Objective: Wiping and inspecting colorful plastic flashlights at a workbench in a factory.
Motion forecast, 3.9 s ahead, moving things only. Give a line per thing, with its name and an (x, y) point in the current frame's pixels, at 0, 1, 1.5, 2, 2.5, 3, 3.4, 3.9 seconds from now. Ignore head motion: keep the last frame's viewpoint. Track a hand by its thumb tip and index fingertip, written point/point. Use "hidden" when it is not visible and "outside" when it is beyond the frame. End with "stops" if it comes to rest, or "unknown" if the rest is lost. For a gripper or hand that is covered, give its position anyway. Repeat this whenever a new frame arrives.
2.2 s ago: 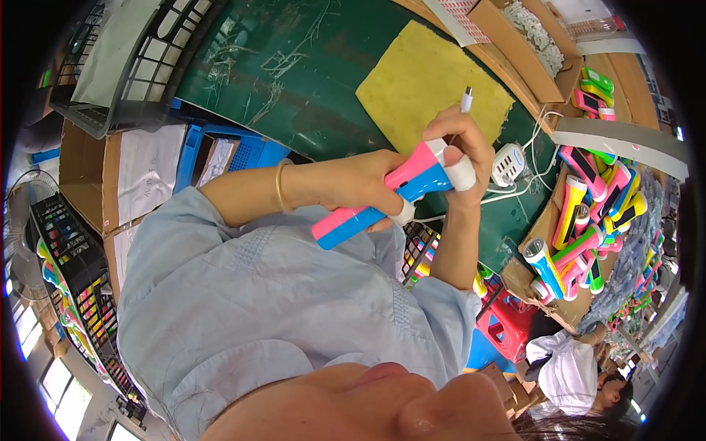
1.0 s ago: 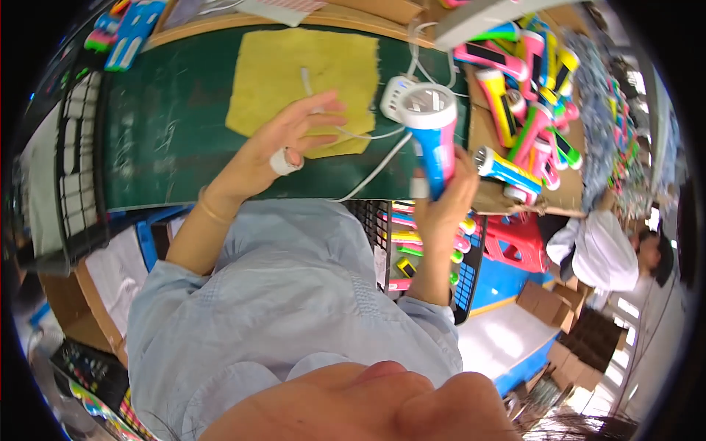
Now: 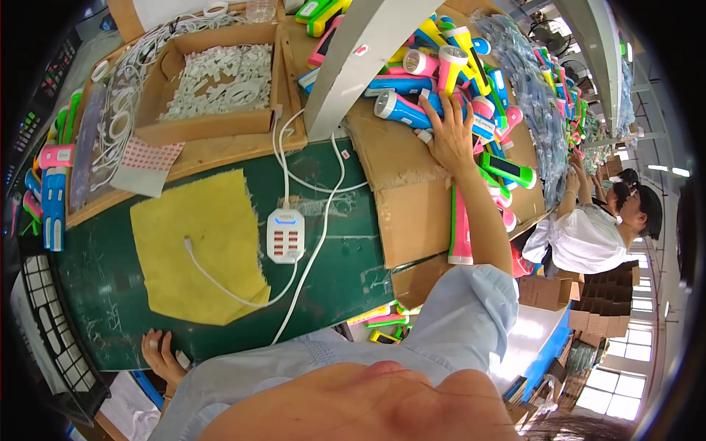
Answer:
pile of colorful flashlights: (441, 83) (492, 94) (492, 94) (492, 94) hidden hidden hidden hidden
bunch of pink and green flashlights: (485, 198) (486, 207) (497, 155) (482, 94) (481, 101) stops
blue and green flashlight: (58, 209) (58, 209) (58, 209) (58, 209) (58, 209) (58, 206) (103, 240) (162, 328)
left hand: (175, 348)/(163, 333) (169, 341)/(161, 327) (174, 345)/(162, 329) (181, 351)/(168, 338) (184, 345)/(178, 331) (66, 226)/(49, 222) (128, 293)/(110, 277) (137, 324)/(150, 302)
right hand: (419, 129)/(422, 98) (441, 257)/(490, 243) (475, 183)/(518, 173) (468, 96)/(500, 104) (453, 125)/(467, 123) (254, 277)/(243, 268) (149, 314)/(148, 286) (199, 316)/(201, 311)

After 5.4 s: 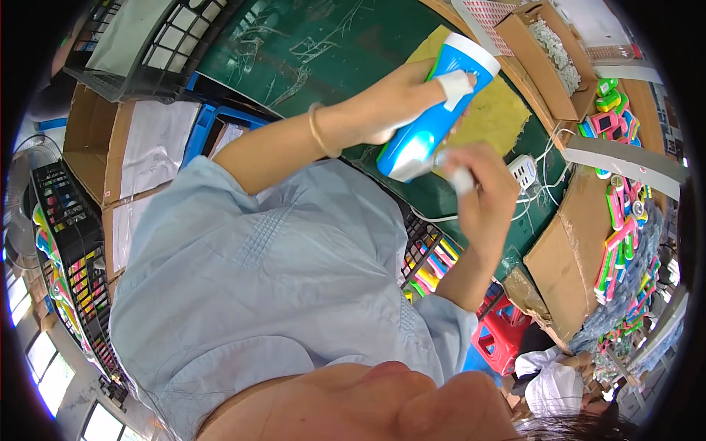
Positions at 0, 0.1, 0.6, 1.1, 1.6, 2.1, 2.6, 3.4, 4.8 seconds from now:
white USB charging cable: (432, 218) (439, 184) (433, 205) (428, 220) (488, 225) (427, 218) (495, 214) (487, 191) hidden
blue and green flashlight: (436, 110) (452, 98) (425, 196) (426, 129) (430, 145) (433, 121) (444, 115) (428, 127) (589, 319)
left hand: (471, 85)/(471, 92) (465, 90)/(484, 91) (419, 211)/(452, 179) (427, 175)/(428, 110) (418, 170)/(439, 101) (432, 159)/(429, 107) (438, 148)/(436, 89) (439, 55)/(440, 98) outside
right hand: (436, 156)/(444, 146) (417, 187)/(428, 163) (388, 185)/(418, 156) (455, 162)/(456, 154) (451, 170)/(447, 169) (446, 153)/(446, 165) (458, 136)/(454, 143) (424, 139)/(416, 126) (541, 215)/(549, 198)

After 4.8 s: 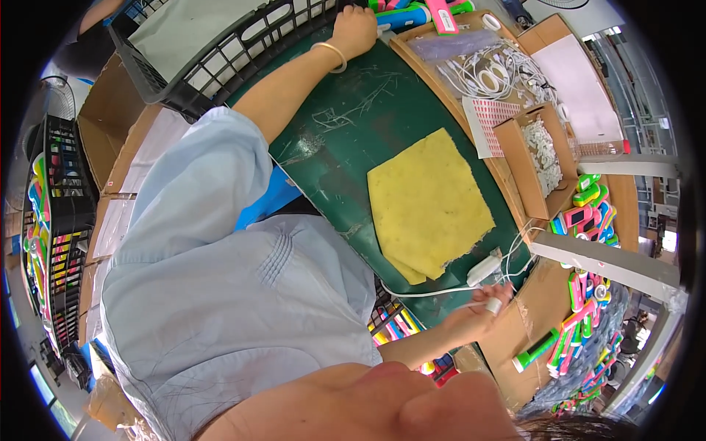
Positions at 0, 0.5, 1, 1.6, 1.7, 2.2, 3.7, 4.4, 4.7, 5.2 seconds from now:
white USB charging cable: hidden hidden (442, 245) (459, 261) (456, 256) (422, 229) (438, 286) (431, 262) (427, 238) (424, 234)
blue and green flashlight: (395, 18) (454, 235) (436, 199) (447, 158) (446, 159) (429, 203) (394, 285) (413, 218) (414, 219) (420, 212)
left hand: (375, 33)/(366, 13) (392, 256)/(411, 217) (466, 185)/(460, 191) (460, 183)/(450, 120) (460, 183)/(451, 124) (458, 203)/(453, 205) (385, 292)/(423, 273) (415, 247)/(426, 179) (410, 250)/(430, 191) (419, 229)/(427, 178)
right hand: (496, 300)/(507, 286) (432, 234)/(437, 232) (425, 248)/(425, 236) (460, 265)/(459, 250) (454, 263)/(451, 249) (424, 239)/(431, 232) (373, 247)/(396, 228) (430, 267)/(419, 270) (428, 247)/(421, 256) (426, 236)/(426, 237)

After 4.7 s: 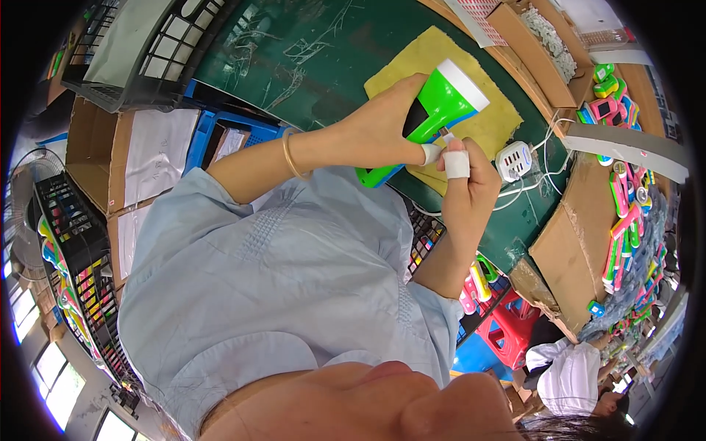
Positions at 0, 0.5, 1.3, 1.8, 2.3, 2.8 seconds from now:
white USB charging cable: (447, 138) (442, 135) (472, 175) (482, 188) hidden hidden
blue and green flashlight: (426, 121) (431, 113) (424, 110) (419, 113) (543, 166) hidden
left hand: (431, 157)/(435, 88) (436, 132)/(427, 75) (423, 34)/(452, 65) (391, 37)/(452, 83) (446, 19)/(441, 11) outside
right hand: (450, 147)/(447, 161) (445, 136)/(446, 138) (420, 121)/(423, 107) (420, 134)/(415, 126) (543, 188)/(533, 170) (477, 149)/(473, 137)

